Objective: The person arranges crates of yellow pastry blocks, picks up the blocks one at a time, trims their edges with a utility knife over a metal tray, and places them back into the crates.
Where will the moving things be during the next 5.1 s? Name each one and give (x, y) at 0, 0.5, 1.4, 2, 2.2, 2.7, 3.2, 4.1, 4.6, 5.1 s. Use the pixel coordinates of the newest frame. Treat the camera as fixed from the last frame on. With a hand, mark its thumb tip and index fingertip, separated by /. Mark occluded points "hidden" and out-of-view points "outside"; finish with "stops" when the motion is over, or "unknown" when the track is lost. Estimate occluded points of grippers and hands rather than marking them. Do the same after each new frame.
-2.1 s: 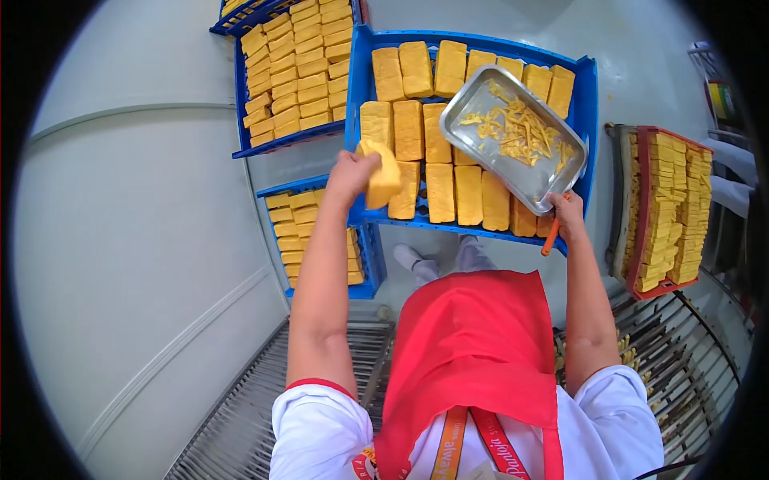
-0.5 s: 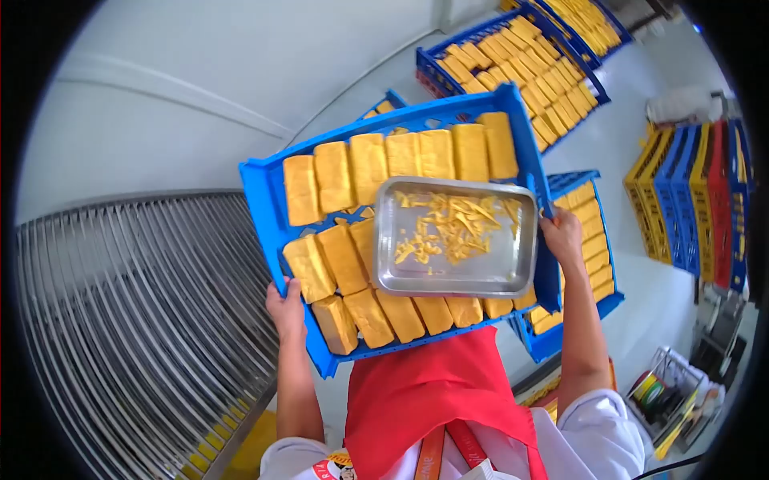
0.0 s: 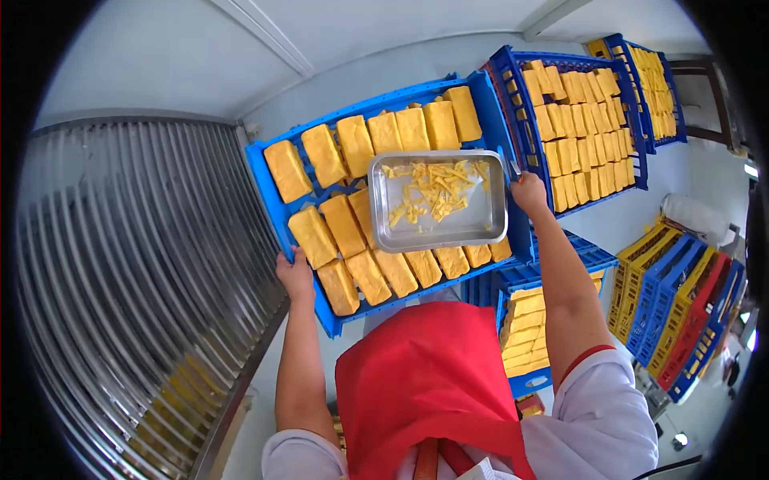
blue plastic crate of pastry blocks: (387, 204) (388, 195) (425, 196) stops
metal tray with pastry trimmings: (437, 200) (431, 193) (412, 154) (401, 205) (405, 233) (482, 265) (539, 362) (540, 358) (526, 356) (553, 393)
orange utility knife: (519, 174) (526, 233) (522, 360) (536, 352) (556, 359) (538, 359) (455, 438) (498, 419) (493, 412) (522, 440)
yellow pastry block: (338, 288) (340, 278) (353, 269) (353, 269) (353, 269) (353, 269) (353, 269) hidden hidden hidden
yellow pastry block: hidden hidden (554, 316) (537, 308) (557, 313) (539, 324) (535, 318) (535, 318) hidden hidden
pair of yellow pastry blocks: hidden hidden hidden hidden hidden hidden (538, 324) (544, 320) (546, 322) (576, 426)
left hand: (297, 248)/(295, 249) (293, 238)/(296, 245) (369, 185)/(369, 190) (346, 252)/(342, 239) (350, 284)/(344, 270) (428, 324)/(417, 296) (534, 351)/(537, 334) (533, 334)/(558, 305) (538, 336)/(566, 302) (551, 436)/(602, 414)
right hand: (516, 184)/(517, 182) (504, 172)/(505, 171) (488, 338)/(488, 336) (524, 322)/(545, 311) (565, 332)/(565, 324) (535, 344)/(538, 335) (478, 417)/(469, 414) (521, 400)/(515, 398) (510, 399)/(512, 396) (558, 442)/(548, 438)

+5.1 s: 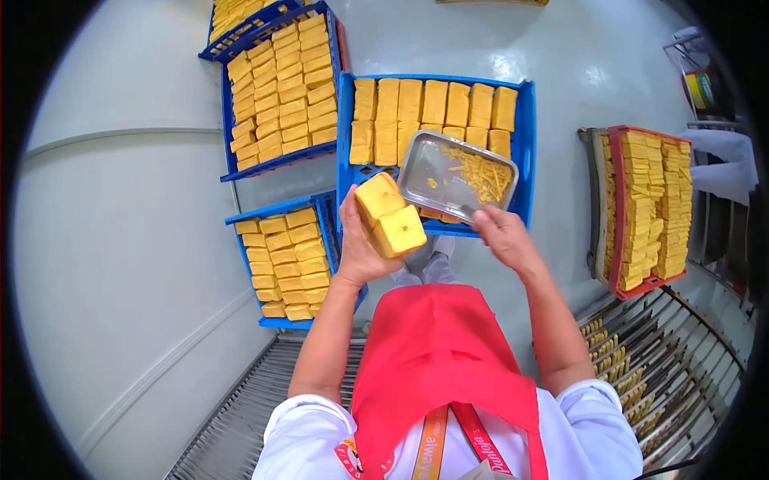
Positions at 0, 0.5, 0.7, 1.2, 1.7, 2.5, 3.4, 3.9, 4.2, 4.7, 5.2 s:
orange utility knife: (511, 243) (504, 248) (496, 245) (472, 222) (500, 226) (504, 215) (481, 232) (496, 228) (499, 224) (499, 219) (507, 224)
pair of yellow pastry blocks: (389, 215) (418, 211) (420, 202) (398, 194) (430, 212) (437, 221) (419, 241) (418, 211) (423, 208) (428, 203) (424, 181)
left hand: (405, 249)/(352, 187) (412, 247)/(381, 167) (413, 240)/(389, 156) (388, 230)/(375, 153) (411, 248)/(417, 166) (421, 259)/(416, 172) (409, 276)/(407, 185) (409, 174)/(440, 199) (412, 168)/(443, 196) (411, 163)/(445, 186) (396, 140)/(436, 156)
right hand: (477, 214)/(476, 224) (458, 228)/(477, 239) (456, 222)/(470, 236) (455, 196)/(463, 210) (463, 194)/(469, 208) (471, 192)/(481, 202) (451, 207)/(450, 232) (458, 211)/(464, 211) (448, 211)/(465, 213) (437, 219)/(465, 222) (468, 203)/(478, 209)

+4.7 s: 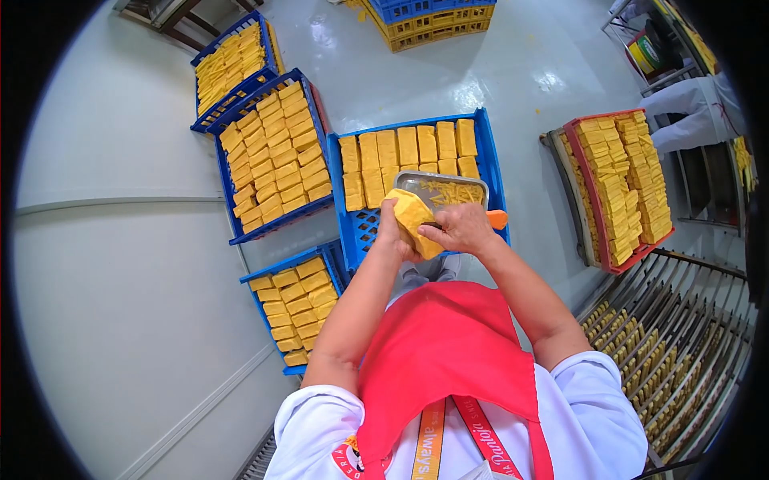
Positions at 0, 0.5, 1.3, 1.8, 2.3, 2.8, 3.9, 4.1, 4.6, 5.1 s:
orange utility knife: (470, 221) (478, 224) (477, 223) (473, 222) (491, 250) (480, 258) (484, 257) (466, 240) (463, 240) (471, 231)
pair of yellow pastry blocks: (415, 223) (408, 205) (412, 205) (369, 217) (369, 226) stops
yellow pastry block: hidden hidden hidden (404, 241) (404, 241) (399, 230) (398, 238) (420, 246) (423, 250) (411, 236)
left hand: (396, 196)/(426, 209) (382, 180)/(413, 186) (387, 182)/(420, 185) (367, 207)/(359, 213) (387, 231)/(358, 212) (421, 227)/(386, 215) (396, 247)/(388, 219) (411, 252)/(414, 226) (411, 252)/(425, 225) (406, 211)/(417, 222)
right hand: (423, 231)/(446, 230) (444, 215)/(454, 218) (440, 216)/(454, 221) (453, 217)/(468, 218) (478, 226)/(488, 227) (480, 232)/(482, 235) (478, 234)/(475, 237) (454, 230)/(454, 233) (442, 228)/(448, 240) (459, 214)/(458, 228)

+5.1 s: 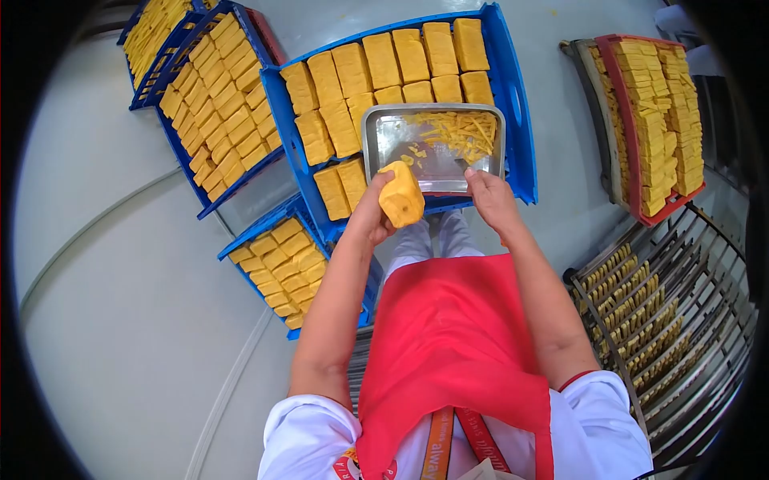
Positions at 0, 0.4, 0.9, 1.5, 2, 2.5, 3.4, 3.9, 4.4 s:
metal tray with pastry trimmings: (434, 149) (434, 149) (434, 149) (434, 149) (434, 149) (434, 149) (433, 149) (514, 105) (520, 138)
orange utility knife: (488, 196) (475, 208) (475, 204) (480, 193) (470, 198) (461, 193) (511, 201) (561, 216) (555, 243)
yellow pastry block: (400, 194) (408, 191) (416, 176) (411, 176) (419, 179) (408, 181) (363, 216) (377, 182) (382, 182)
left hand: (387, 171)/(406, 181) (395, 167)/(413, 181) (402, 154)/(423, 170) (421, 190)/(401, 157) (425, 192)/(406, 164) (409, 197)/(407, 172) (373, 217)/(344, 214) (396, 178)/(360, 166) (446, 175)/(399, 160)
right hand: (470, 170)/(468, 187) (435, 197)/(451, 206) (428, 196)/(453, 202) (459, 177)/(464, 193) (440, 184)/(448, 197) (426, 199)/(453, 203) (491, 179)/(499, 177) (564, 187)/(567, 185) (559, 218)/(563, 214)

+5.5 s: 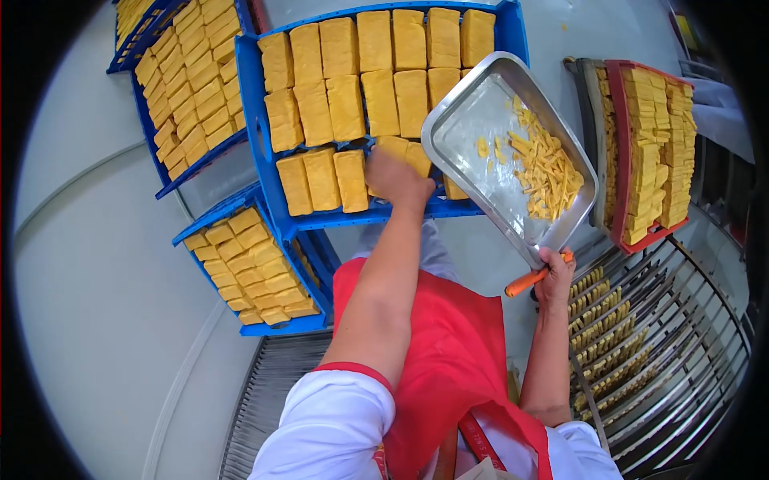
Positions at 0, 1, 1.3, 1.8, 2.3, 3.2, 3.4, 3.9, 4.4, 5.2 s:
metal tray with pastry trimmings: (509, 157) (335, 133) stops
orange utility knife: (537, 275) (445, 196) (430, 216) (421, 238) (414, 237) (382, 232) (380, 235) (392, 232) (400, 210) (408, 213)
pair of yellow pastry blocks: (400, 163) (314, 254) (331, 255) (346, 261) (334, 258) (306, 253) (305, 251) (307, 237) (309, 226) (304, 235)
left hand: (426, 179)/(371, 150) (358, 263)/(283, 230) (363, 272)/(295, 224) (372, 277)/(307, 225) (364, 273)/(296, 229) (322, 259)/(306, 233) (324, 258)/(308, 226) (322, 252)/(311, 208) (334, 257)/(275, 191) (307, 263)/(282, 193)
right hand: (545, 250)/(547, 243) (411, 151)/(420, 162) (398, 193)/(408, 215) (367, 233)/(401, 242) (352, 228)/(386, 239) (324, 264)/(385, 242) (319, 271)/(377, 241) (327, 240)/(382, 236) (358, 197)/(383, 210) (348, 216)/(375, 213)

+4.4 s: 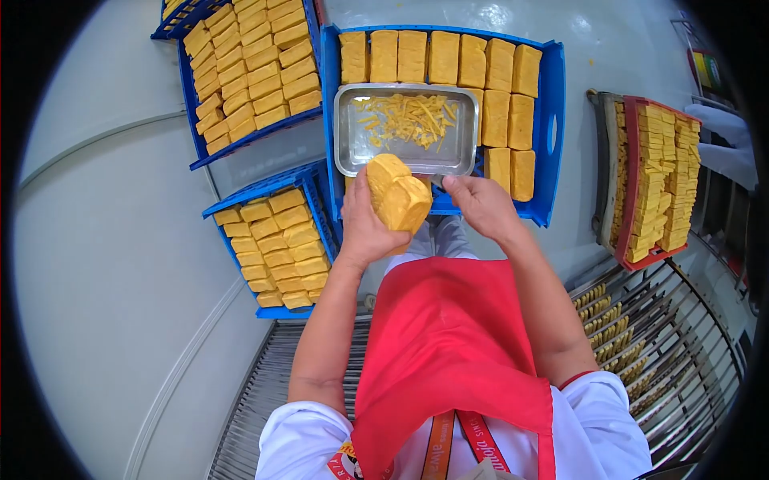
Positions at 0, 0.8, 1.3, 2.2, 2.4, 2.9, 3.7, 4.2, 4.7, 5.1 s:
orange utility knife: (473, 196) (478, 199) (481, 206) (472, 192) (474, 195) (465, 170) (470, 164) (472, 156) (479, 142) (478, 153)
pair of yellow pastry blocks: (398, 198) (403, 201) (402, 188) (399, 183) (404, 185) (407, 185) (412, 179) (414, 170) (412, 165) (411, 158)
left hand: (407, 231)/(365, 166) (388, 231)/(383, 166) (394, 219)/(378, 154) (378, 152)/(414, 164) (387, 152)/(419, 166) (403, 148)/(429, 175) (402, 143)/(432, 168) (404, 134)/(433, 160) (409, 130)/(436, 152) (411, 121)/(435, 146)
right hand: (447, 180)/(455, 196) (432, 194)/(448, 198) (431, 204)/(458, 209) (451, 177)/(459, 192) (434, 184)/(451, 188) (428, 208)/(453, 174) (425, 200)/(455, 164) (418, 191)/(451, 155) (426, 162)/(455, 146) (429, 164)/(451, 159)

